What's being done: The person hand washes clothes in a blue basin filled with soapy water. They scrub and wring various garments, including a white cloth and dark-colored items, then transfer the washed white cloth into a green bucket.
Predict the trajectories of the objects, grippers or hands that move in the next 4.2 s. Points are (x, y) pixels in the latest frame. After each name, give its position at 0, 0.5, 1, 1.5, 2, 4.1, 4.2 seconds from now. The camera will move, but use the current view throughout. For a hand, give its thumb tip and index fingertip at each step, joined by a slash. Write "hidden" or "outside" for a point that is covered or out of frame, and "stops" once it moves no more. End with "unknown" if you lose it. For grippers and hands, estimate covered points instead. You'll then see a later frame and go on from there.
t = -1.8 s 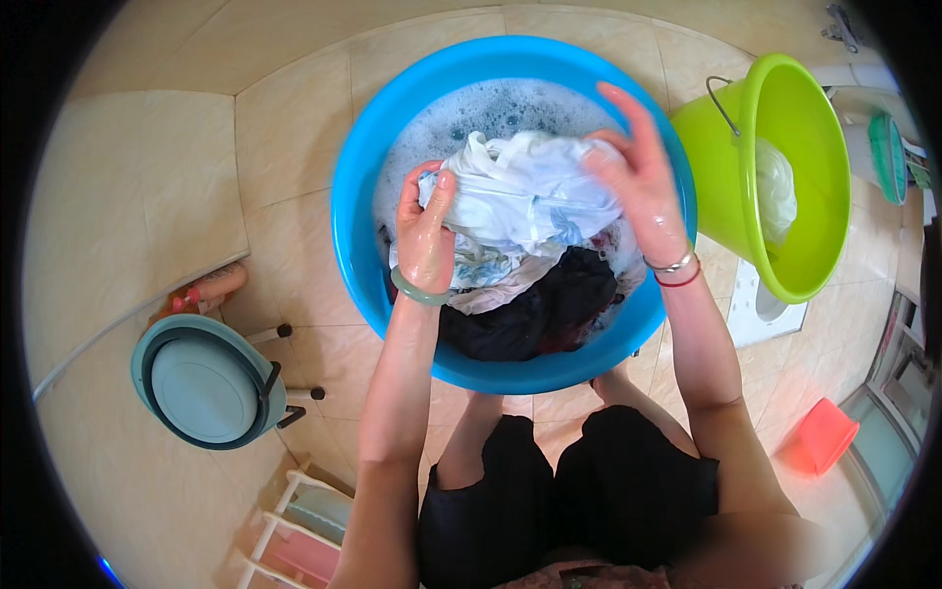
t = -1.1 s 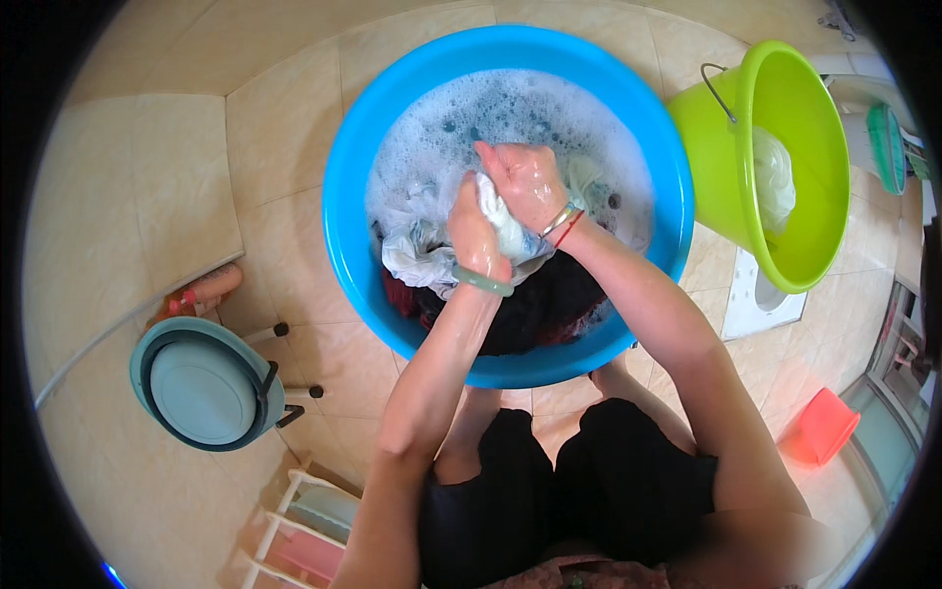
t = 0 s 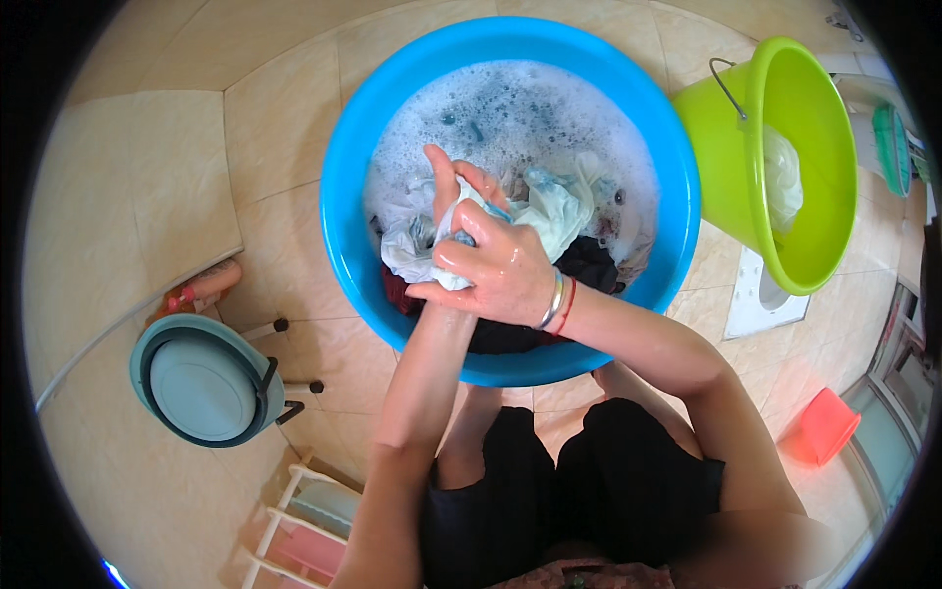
white garment with blue print: (508, 218) (524, 221) (526, 220) (534, 220) (537, 220) (513, 190) (508, 190)
left hand: (420, 176)/(459, 166) (450, 181)/(468, 198) (450, 184)/(468, 199) (454, 186)/(470, 197) (455, 195)/(474, 187) (430, 189)/(428, 197) (410, 182)/(422, 181)
right hand: (438, 267)/(440, 249) (443, 241)/(463, 242) (443, 241)/(462, 234) (446, 231)/(462, 223) (450, 218)/(464, 217) (602, 130)/(586, 123) (585, 148)/(576, 134)

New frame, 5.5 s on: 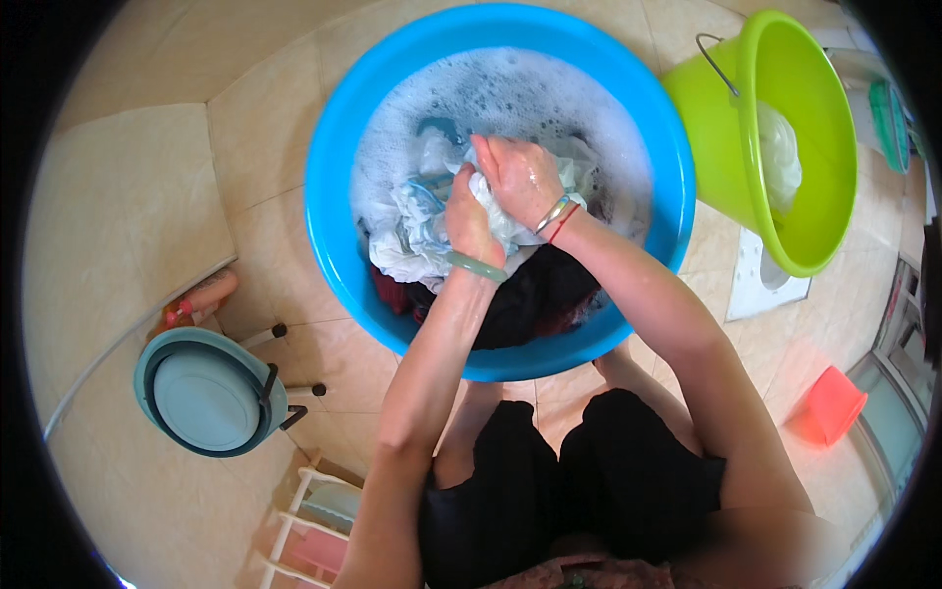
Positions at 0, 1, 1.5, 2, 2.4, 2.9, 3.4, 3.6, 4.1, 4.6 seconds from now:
white garment with blue print: (490, 206) (492, 204) (487, 207) (488, 179) (501, 193) (491, 187) (491, 170) (487, 170) (463, 190) (480, 176)
left hand: (467, 162)/(483, 155) (471, 170)/(489, 165) (460, 179)/(477, 173) (453, 189)/(474, 182) (456, 191)/(470, 174) (460, 183)/(478, 167) (467, 183)/(480, 174) (456, 195)/(468, 178) (400, 173)/(402, 171) (423, 181)/(400, 142)
right hand: (472, 148)/(491, 158) (472, 147)/(489, 157) (460, 169)/(476, 172) (454, 191)/(474, 196) (434, 240)/(461, 240) (442, 220)/(457, 220) (458, 194)/(475, 202) (452, 202)/(466, 205) (532, 173)/(540, 141) (555, 105)/(564, 79)

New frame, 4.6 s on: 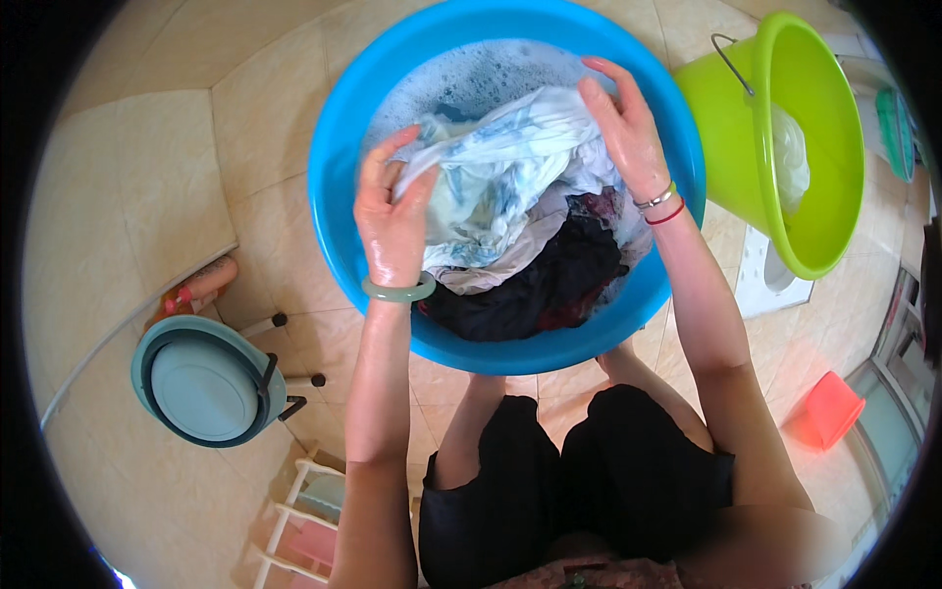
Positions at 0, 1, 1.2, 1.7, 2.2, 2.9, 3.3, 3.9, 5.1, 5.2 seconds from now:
white garment with blue print: (493, 169) (489, 160) (496, 151) (479, 181) (495, 176) (503, 145) (482, 153) (485, 165) (486, 152) (482, 146)
left hand: (435, 173)/(413, 132) (437, 149)/(455, 134) (434, 170)/(451, 153) (463, 186)/(484, 146) (458, 151)/(495, 136) (503, 139)/(455, 106) (503, 122)/(480, 100) (461, 139)/(508, 146) (468, 165)/(500, 155) (470, 160)/(497, 153)
right hand: (572, 101)/(580, 75) (515, 199)/(503, 156) (532, 176)/(524, 127) (469, 294)/(441, 263) (544, 182)/(516, 153) (557, 134)/(575, 96) (541, 138)/(549, 127) (437, 297)/(437, 283) (454, 232)/(472, 226) (477, 193)/(487, 191)

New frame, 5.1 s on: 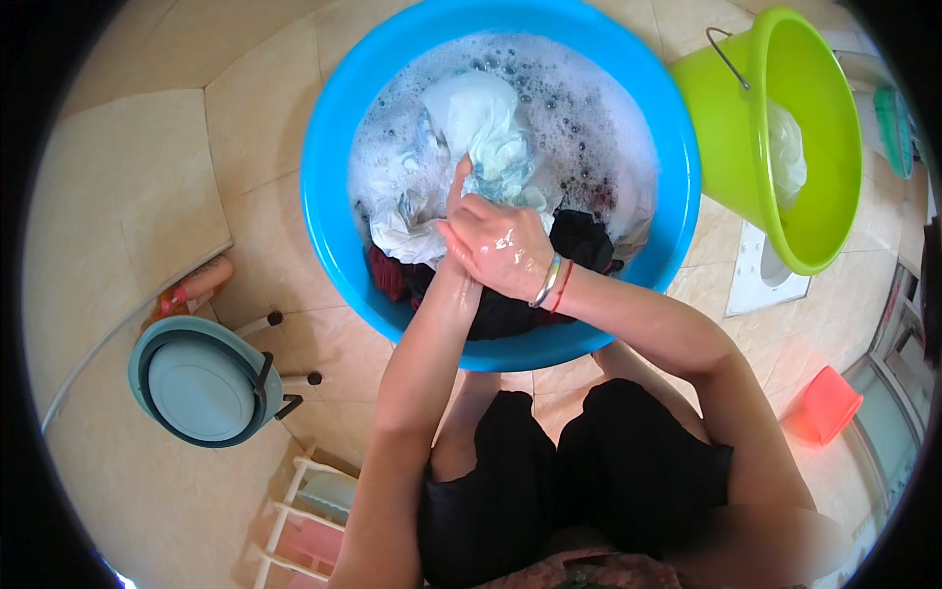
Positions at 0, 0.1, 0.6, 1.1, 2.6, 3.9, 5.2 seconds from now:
left hand: (462, 160)/(494, 151) (464, 155)/(492, 148) (459, 123)/(482, 122) (449, 139)/(490, 140) (440, 129)/(423, 120) (420, 117)/(437, 109) (441, 114)/(432, 95)
right hand: (448, 228)/(466, 222) (472, 188)/(482, 186) (548, 128)/(548, 120) (424, 249)/(434, 244) (498, 126)/(496, 120) (508, 93)/(513, 96) (501, 124)/(501, 90)

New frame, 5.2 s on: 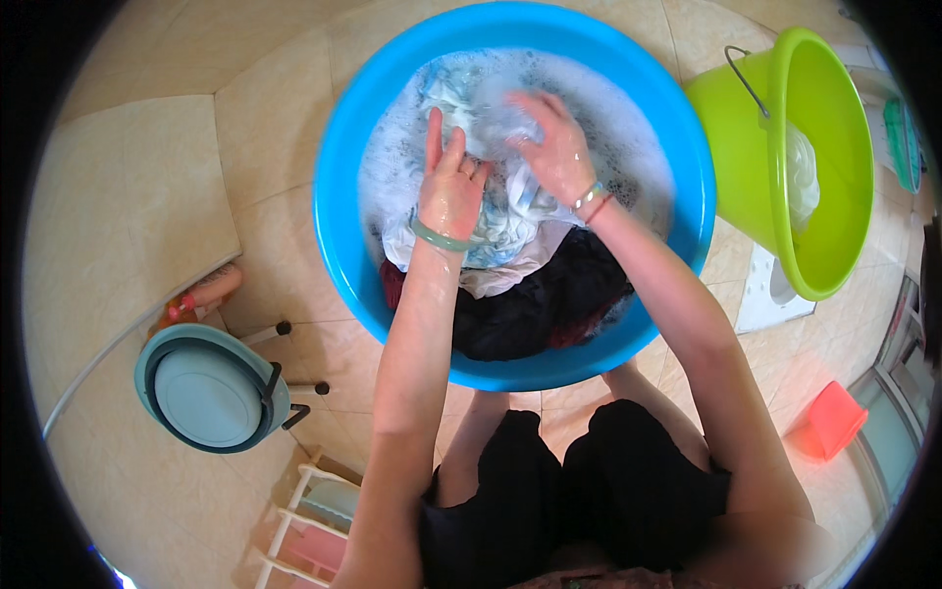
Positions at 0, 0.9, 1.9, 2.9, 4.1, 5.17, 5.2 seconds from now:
white garment with blue print: (489, 155) (511, 198) (488, 159) (483, 184) (494, 165) (494, 182) (489, 178)
left hand: (450, 133)/(441, 112) (437, 158)/(461, 179) (441, 138)/(422, 134) (398, 129)/(440, 113) (457, 132)/(454, 122) (446, 131)/(462, 128) (439, 134)/(460, 129)
right hand: (512, 143)/(511, 108) (452, 248)/(461, 237) (523, 126)/(539, 86) (419, 283)/(384, 249) (524, 123)/(521, 106) (498, 117)/(508, 129) (501, 114)/(511, 126)

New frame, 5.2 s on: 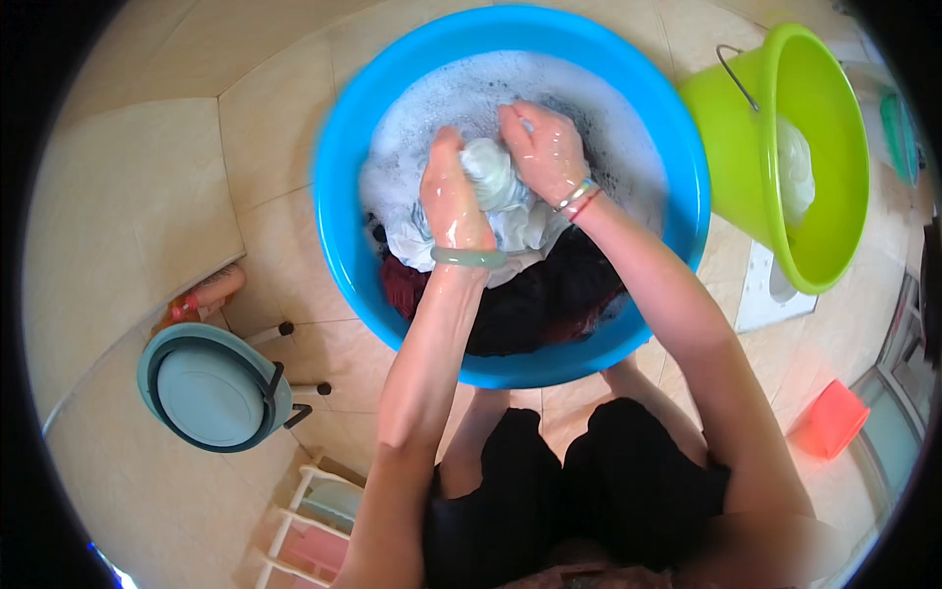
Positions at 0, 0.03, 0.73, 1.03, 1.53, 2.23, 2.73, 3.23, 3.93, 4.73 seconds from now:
white garment with blue print: (492, 180) (487, 176) (494, 181) (476, 185) (476, 202) (507, 149) (495, 144) (484, 196) (517, 175) (512, 162)
left hand: (444, 131)/(460, 128) (437, 134)/(457, 129) (445, 130)/(428, 124) (415, 124)/(444, 106) (420, 158)/(450, 151) (527, 186)/(515, 140) (469, 166)/(474, 150) (416, 148)/(473, 122) (478, 144)/(488, 148) (516, 158)/(491, 127)
right hand: (494, 117)/(504, 128) (497, 114)/(508, 125) (494, 157)/(484, 144) (424, 297)/(411, 286) (457, 166)/(473, 161) (550, 144)/(530, 115) (521, 142)/(517, 120) (441, 319)/(416, 303) (528, 123)/(528, 125) (537, 141)/(536, 110)

